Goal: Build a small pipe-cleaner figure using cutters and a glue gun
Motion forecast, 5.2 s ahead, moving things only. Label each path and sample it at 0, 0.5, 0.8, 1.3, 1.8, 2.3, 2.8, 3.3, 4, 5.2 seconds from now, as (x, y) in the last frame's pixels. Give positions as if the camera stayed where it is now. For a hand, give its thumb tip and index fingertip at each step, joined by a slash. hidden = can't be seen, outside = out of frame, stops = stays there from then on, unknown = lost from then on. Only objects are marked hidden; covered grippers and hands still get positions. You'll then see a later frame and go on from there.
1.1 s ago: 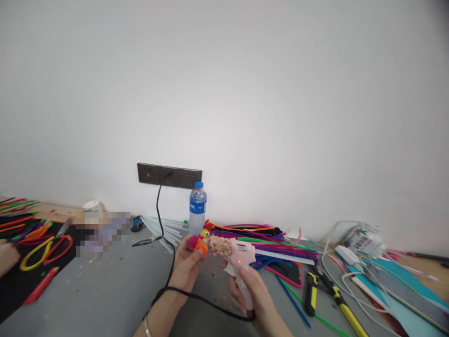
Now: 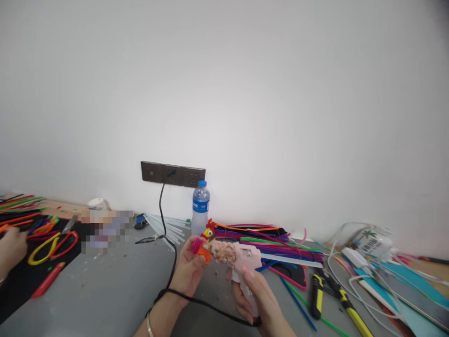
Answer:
pink hot glue gun: (243, 258) (243, 259) (243, 258) (243, 264) (247, 263) (247, 264) (246, 265) (245, 271) (248, 267) (249, 268)
right hand: (247, 271)/(231, 282) (247, 272)/(230, 283) (246, 272)/(231, 284) (245, 279)/(231, 286) (249, 276)/(233, 284) (250, 277)/(233, 287) (249, 277)/(233, 287) (243, 286)/(235, 290) (251, 280)/(234, 287) (249, 282)/(234, 288)

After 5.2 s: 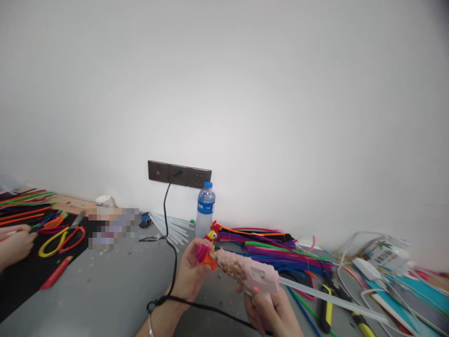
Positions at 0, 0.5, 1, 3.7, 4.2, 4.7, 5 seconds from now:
pink hot glue gun: (255, 275) (240, 298) (262, 273) (268, 270) (230, 237) (120, 255) (113, 276)
orange and magenta pipe-cleaner figure: (206, 255) (203, 250) (207, 252) (208, 253) (216, 257) (223, 262) (222, 263)
right hand: (256, 291)/(238, 295) (242, 321)/(234, 288) (259, 289)/(248, 309) (268, 285)/(264, 317) (226, 249)/(213, 246) (114, 298)/(128, 261) (119, 299)/(116, 280)

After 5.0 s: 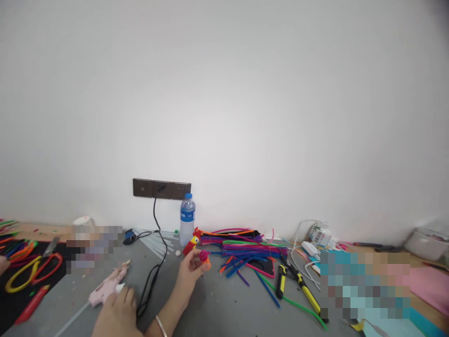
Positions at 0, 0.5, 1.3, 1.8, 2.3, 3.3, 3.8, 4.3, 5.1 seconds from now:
yellow and black pliers: (290, 276) (290, 276) (314, 278) (270, 270) (231, 287) (227, 284) stops
left hand: (210, 263)/(205, 255) (209, 263)/(204, 254) (209, 264)/(208, 254) (208, 267)/(207, 258) (207, 269)/(207, 260) (207, 271)/(208, 259) (208, 271)/(204, 257) (210, 272)/(199, 266) (211, 272)/(197, 266)
right hand: (111, 313)/(107, 296) (271, 275)/(270, 274) (300, 284)/(316, 295) (271, 285)/(286, 303) (232, 311)/(245, 328) (229, 311)/(242, 328) (229, 311)/(240, 331) (229, 312)/(237, 331) (228, 312)/(235, 331)

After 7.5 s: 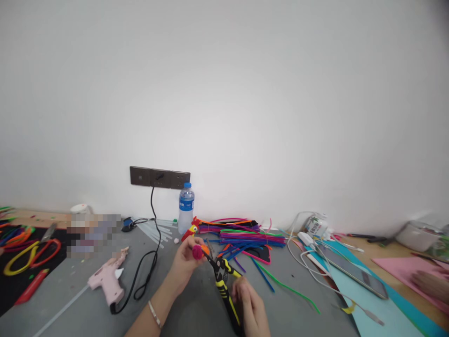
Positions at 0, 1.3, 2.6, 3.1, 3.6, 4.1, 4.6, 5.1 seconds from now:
right hand: (243, 284)/(237, 300) (216, 235)/(216, 256) (211, 243)/(221, 260) (211, 244)/(221, 261) (211, 244)/(220, 262) (212, 242)/(219, 259) (213, 236)/(206, 242) (212, 235)/(206, 243)

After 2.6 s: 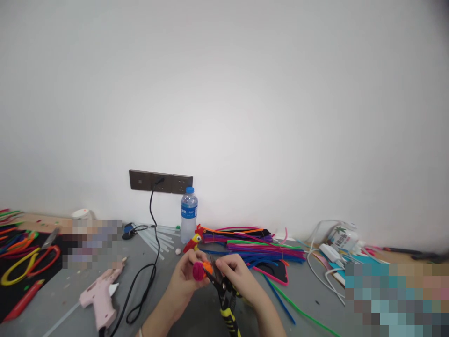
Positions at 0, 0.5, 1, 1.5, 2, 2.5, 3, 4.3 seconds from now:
right hand: (215, 260)/(227, 280) (214, 261)/(226, 281) (214, 261)/(225, 282) (215, 258)/(224, 278) (216, 252)/(209, 258) (215, 250)/(208, 259) (215, 252)/(208, 259) (215, 254)/(208, 255)

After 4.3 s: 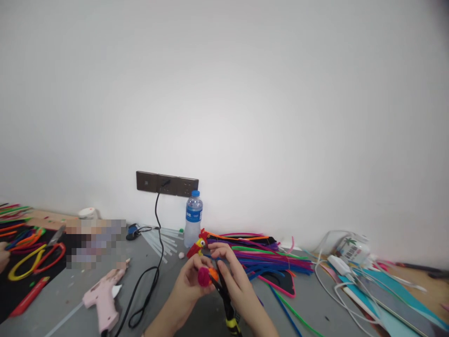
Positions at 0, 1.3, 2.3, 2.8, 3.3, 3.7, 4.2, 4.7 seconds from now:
right hand: (221, 260)/(214, 261) (220, 260)/(213, 264) (218, 261)/(211, 254) (217, 261)/(209, 255) (216, 259)/(207, 263) (216, 259)/(207, 263) (218, 260)/(214, 266) (220, 260)/(220, 272)

